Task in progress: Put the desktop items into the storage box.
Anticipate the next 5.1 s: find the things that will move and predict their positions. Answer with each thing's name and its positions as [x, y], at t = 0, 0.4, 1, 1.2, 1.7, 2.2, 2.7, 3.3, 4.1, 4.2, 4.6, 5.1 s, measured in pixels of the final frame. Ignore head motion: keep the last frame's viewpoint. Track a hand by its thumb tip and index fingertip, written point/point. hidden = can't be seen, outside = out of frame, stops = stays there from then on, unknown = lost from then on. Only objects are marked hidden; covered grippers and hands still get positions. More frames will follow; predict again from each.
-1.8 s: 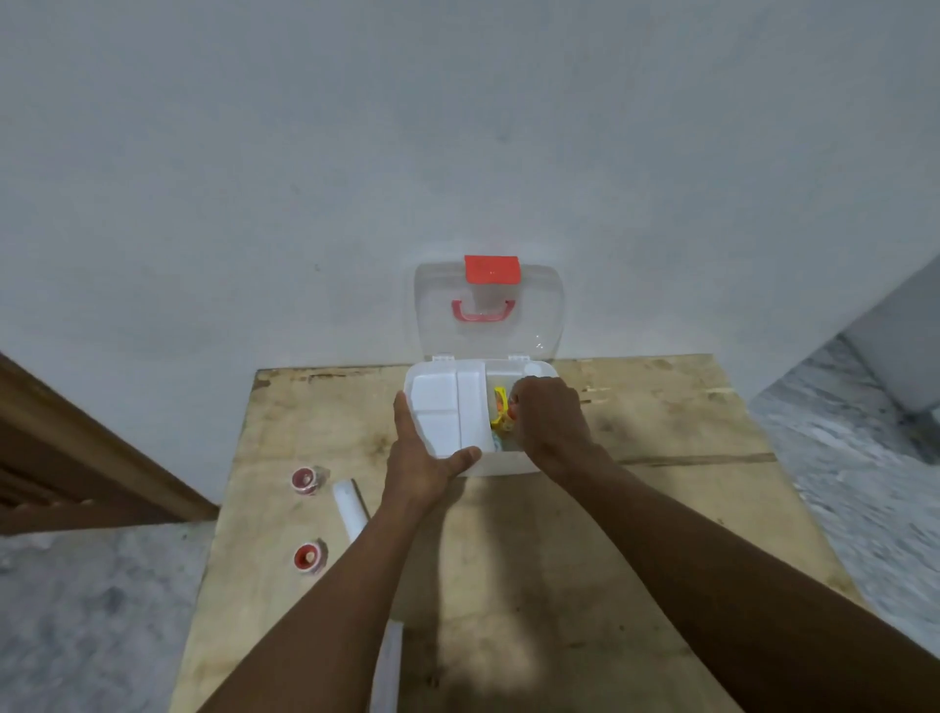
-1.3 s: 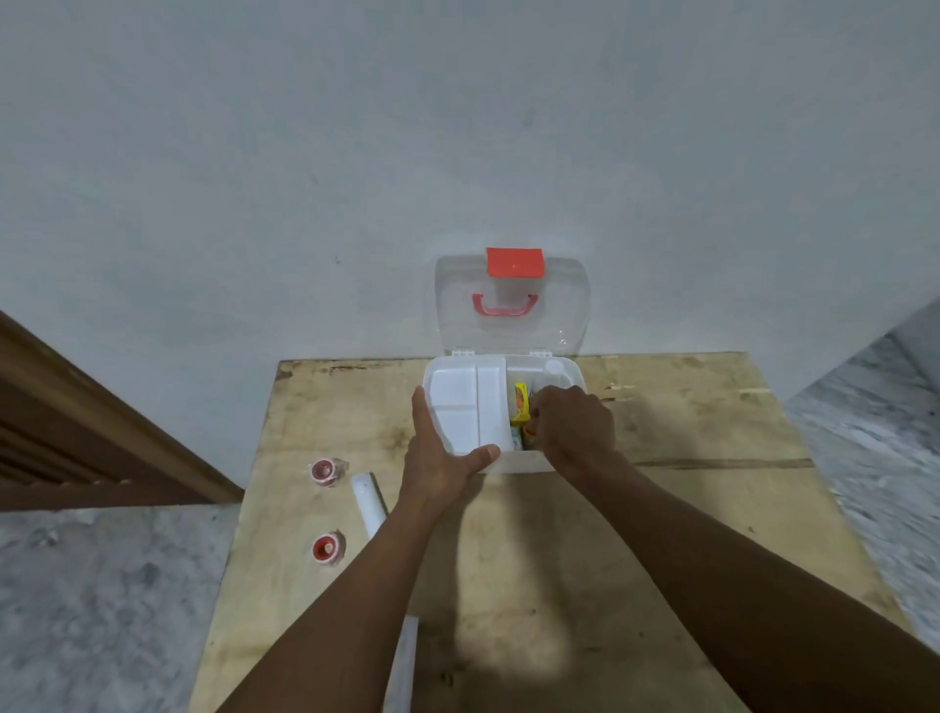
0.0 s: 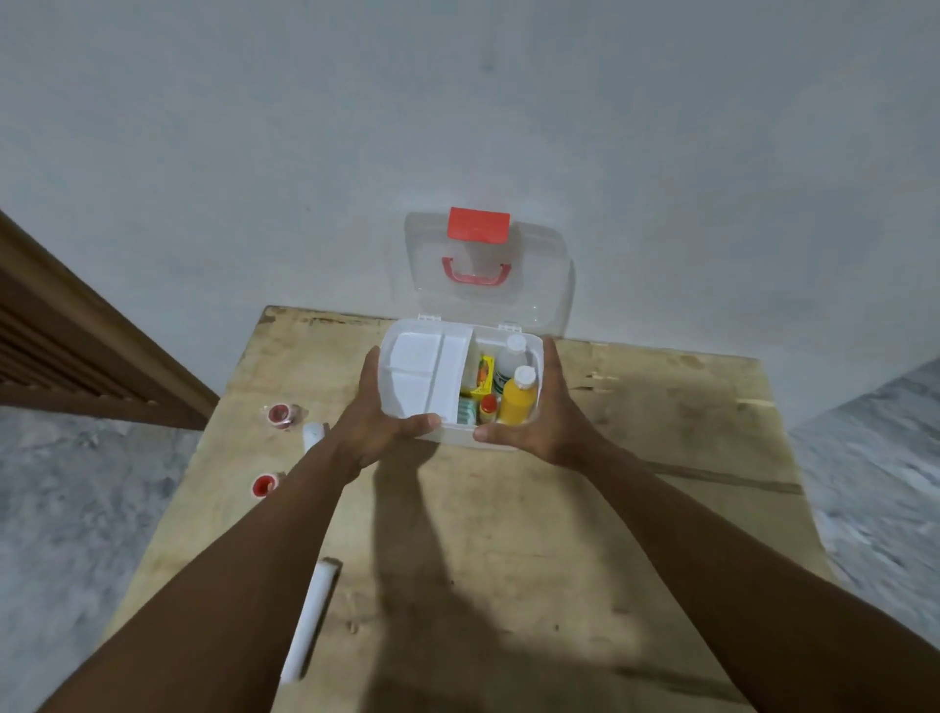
white gauze roll: [310, 619] [310, 619] [310, 619] [321, 587] [283, 582] [339, 560] [428, 337] [484, 397] [522, 413] stops
white gauze roll: hidden hidden [208, 618] [208, 618] [257, 589] [326, 572] [416, 341] [469, 356] [502, 365] [500, 358] [493, 388] [497, 410]
left hand: [444, 419]/[407, 354] [444, 420]/[406, 358] [388, 533]/[360, 495] [342, 586]/[261, 560] [294, 600]/[236, 597] [355, 574]/[348, 559] [438, 349]/[444, 347] [491, 379]/[487, 359] [507, 366]/[493, 395] [506, 357]/[507, 378] [494, 399]/[501, 376] [491, 419]/[499, 411]

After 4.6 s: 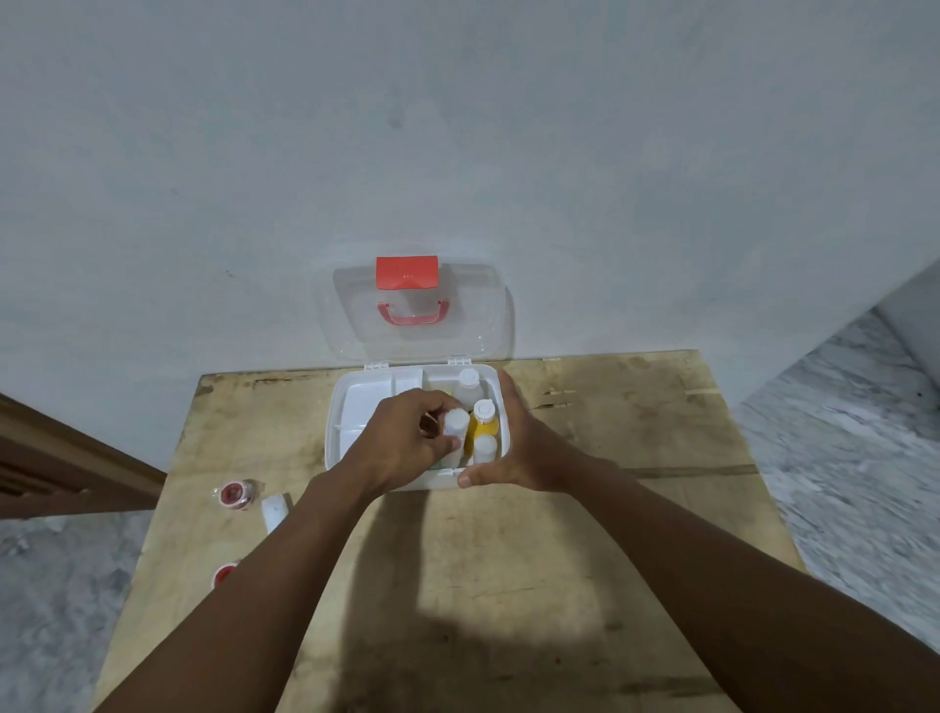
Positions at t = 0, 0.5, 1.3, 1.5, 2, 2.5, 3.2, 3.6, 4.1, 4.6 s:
white gauze roll: [454, 431] [462, 451] [451, 455] stops
white gauze roll: [275, 513] [275, 513] [275, 513] [275, 513] [286, 527] [292, 533] [304, 487] [384, 405] [406, 414] [404, 419]
left hand: [457, 441]/[460, 416] [458, 460]/[464, 451] [393, 491]/[388, 456] [328, 552]/[317, 521] [296, 582]/[253, 544] [307, 552]/[271, 497] [322, 519]/[287, 456] [399, 435]/[381, 371] [416, 445]/[401, 387] [415, 446]/[397, 383]

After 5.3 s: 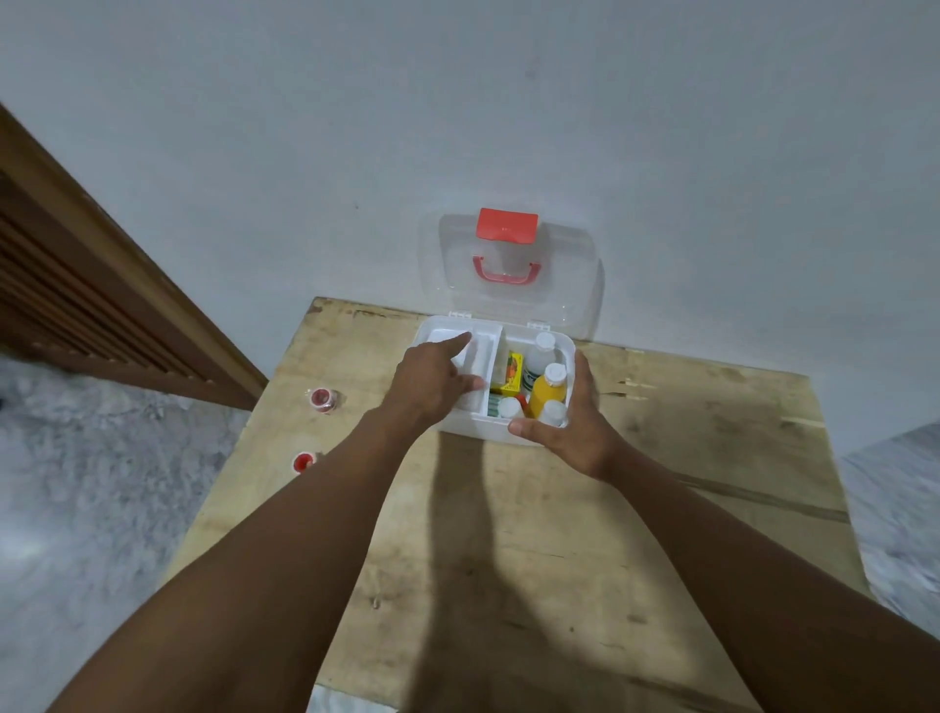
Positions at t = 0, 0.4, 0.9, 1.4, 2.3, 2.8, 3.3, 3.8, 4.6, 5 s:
small red and white tape roll: [322, 398] [322, 398] [322, 398] [336, 394] [437, 339] [451, 338] [444, 336] stops
small red and white tape roll: [304, 462] hidden hidden hidden hidden hidden hidden [421, 370] [432, 381] [432, 381]
left hand: [482, 378]/[466, 332] [328, 438]/[314, 409] [339, 435]/[311, 403] [345, 390]/[330, 392] [448, 344]/[440, 331] [448, 335]/[439, 328] [453, 336]/[435, 301] [435, 376]/[426, 319] [458, 402]/[409, 323] [474, 413]/[440, 345]
right hand: [503, 423]/[562, 343] [505, 432]/[558, 343] [501, 426]/[548, 343] [506, 426]/[556, 347] [504, 421]/[565, 345] [509, 425]/[544, 349] [512, 425]/[554, 347] [504, 422]/[559, 342] [506, 426]/[555, 345] [514, 435]/[541, 356]

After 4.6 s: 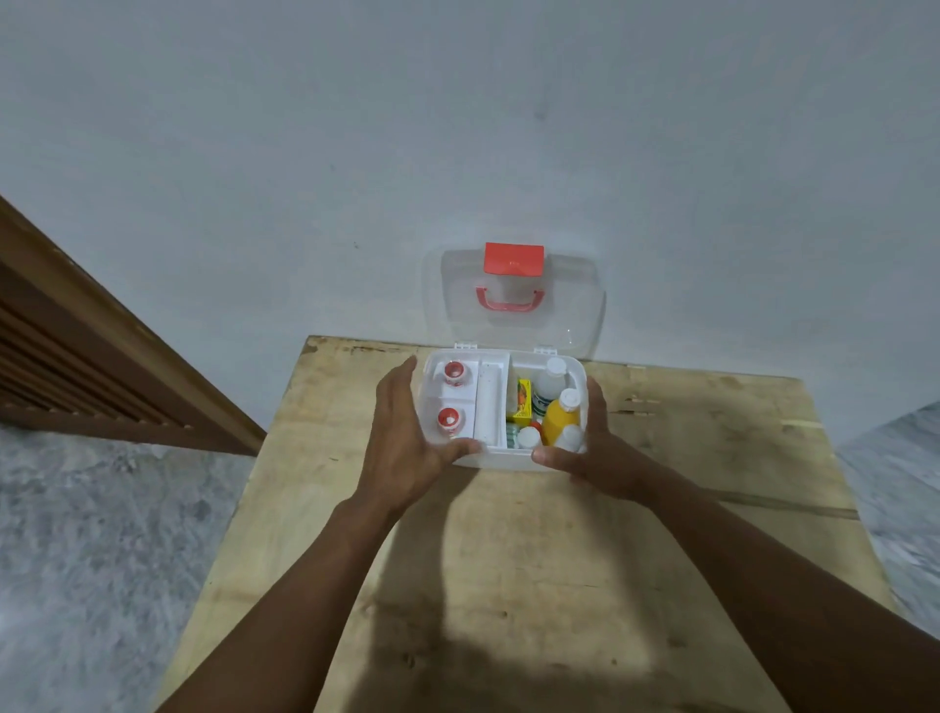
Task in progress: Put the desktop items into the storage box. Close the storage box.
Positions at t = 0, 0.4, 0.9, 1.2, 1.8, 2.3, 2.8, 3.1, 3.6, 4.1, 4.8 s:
left hand: [482, 440]/[423, 362] [499, 450]/[457, 381] [489, 453]/[449, 385] [487, 448]/[450, 380] [490, 447]/[445, 384] [489, 448]/[435, 391] [490, 456]/[427, 384] [485, 473]/[442, 384] [495, 488]/[440, 387] [489, 459]/[425, 387] [488, 457]/[417, 377]
right hand: [532, 459]/[568, 371] [537, 466]/[555, 383] [574, 357]/[605, 312] [551, 304]/[547, 253] [536, 257]/[541, 257] [525, 410]/[526, 395] [529, 461]/[526, 446] [523, 469]/[528, 454] [519, 474]/[574, 406] [505, 459]/[576, 410] [503, 454]/[594, 400]

